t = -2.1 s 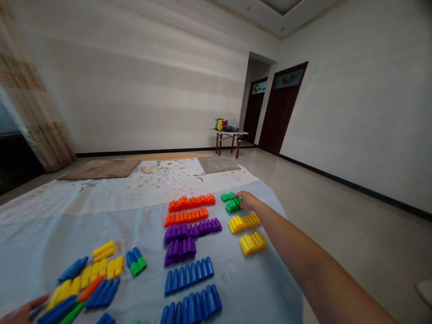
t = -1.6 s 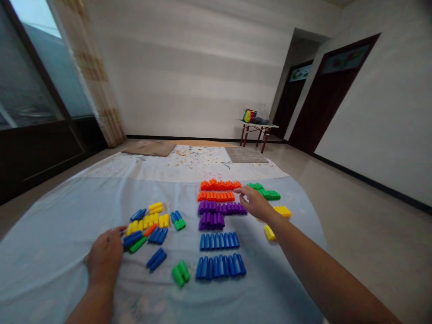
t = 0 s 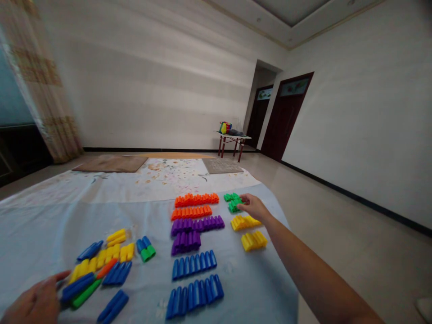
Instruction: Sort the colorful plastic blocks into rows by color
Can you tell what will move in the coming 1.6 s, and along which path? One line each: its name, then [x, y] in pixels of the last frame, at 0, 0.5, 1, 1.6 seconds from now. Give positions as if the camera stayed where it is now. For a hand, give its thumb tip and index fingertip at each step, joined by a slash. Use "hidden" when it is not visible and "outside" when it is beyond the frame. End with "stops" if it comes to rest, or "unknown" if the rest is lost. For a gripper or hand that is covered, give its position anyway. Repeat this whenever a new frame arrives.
right hand: [238, 207]/[238, 199] [246, 202]/[245, 202] [216, 213]/[212, 211] [145, 267]/[148, 255]

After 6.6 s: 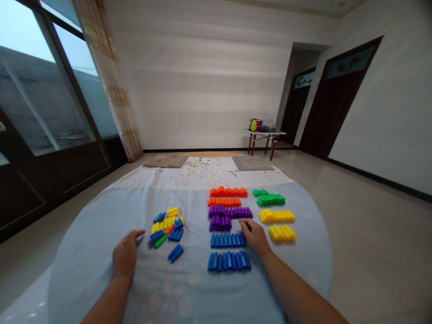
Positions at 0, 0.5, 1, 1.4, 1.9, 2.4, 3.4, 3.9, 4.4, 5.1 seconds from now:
blue plastic block: [157, 236] [157, 236] [156, 241] [177, 240] [184, 231] [251, 227] [226, 252] [232, 255] [236, 255] [239, 252]
right hand: [242, 223]/[238, 223] [232, 217]/[229, 215] [153, 250]/[156, 237] [183, 242]/[174, 239] [187, 241]/[180, 229] [254, 232]/[245, 222] [225, 269]/[219, 246] [225, 271]/[220, 247] [231, 267]/[224, 247] [241, 265]/[233, 245]

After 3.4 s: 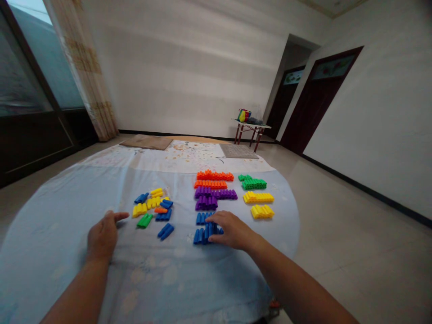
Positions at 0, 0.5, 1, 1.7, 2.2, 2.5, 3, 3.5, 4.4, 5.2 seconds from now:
blue plastic block: [211, 229] [216, 231] [220, 231] [223, 228] [215, 232] [217, 231] [217, 232] [217, 232] hidden hidden
right hand: [210, 242]/[204, 223] [210, 244]/[205, 224] [215, 240]/[210, 223] [224, 239]/[218, 222] [209, 244]/[205, 225] [212, 238]/[209, 220] [230, 245]/[224, 224] [226, 241]/[220, 225] [164, 241]/[156, 237] [169, 245]/[159, 231]

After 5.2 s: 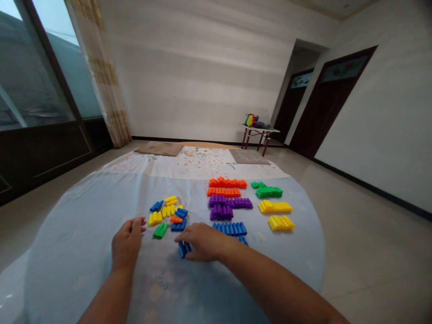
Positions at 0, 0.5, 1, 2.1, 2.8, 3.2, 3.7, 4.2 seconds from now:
blue plastic block: [184, 248] [249, 218] [219, 223] hidden [218, 225] stops
blue plastic block: [181, 212] [181, 212] [181, 212] [182, 214] [232, 225] [228, 226] stops
right hand: [188, 256]/[177, 241] [253, 226]/[244, 213] [218, 234]/[215, 218] [183, 219]/[181, 212] [230, 231]/[232, 221] [239, 220]/[237, 220] [256, 227]/[253, 235] [256, 228]/[252, 235]

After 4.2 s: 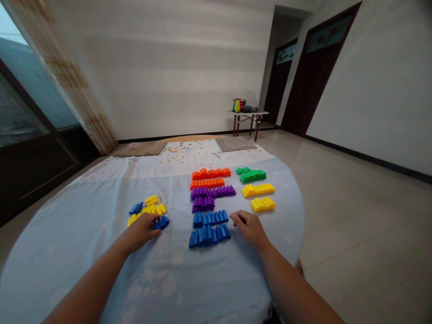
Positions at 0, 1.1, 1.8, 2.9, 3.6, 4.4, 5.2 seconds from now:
blue three-peg plastic block: [161, 223] [196, 209] [213, 216] hidden hidden hidden hidden
blue plastic block: [136, 208] [136, 208] [136, 208] [123, 220] [123, 219] [214, 218] hidden
left hand: [161, 230]/[162, 218] [195, 218]/[194, 206] [217, 224]/[218, 211] [121, 216]/[118, 226] [126, 227]/[123, 213] [218, 238]/[219, 222] [145, 228]/[140, 230]
right hand: [233, 215]/[231, 222] [240, 208]/[237, 212] [246, 204]/[241, 208] [238, 211]/[236, 215] [237, 209]/[235, 215] [242, 205]/[238, 210] [240, 209]/[237, 213]

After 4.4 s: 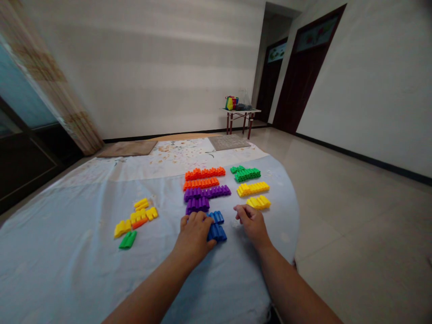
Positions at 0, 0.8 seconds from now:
left hand: [213, 241]/[214, 224] [134, 236]/[128, 238]

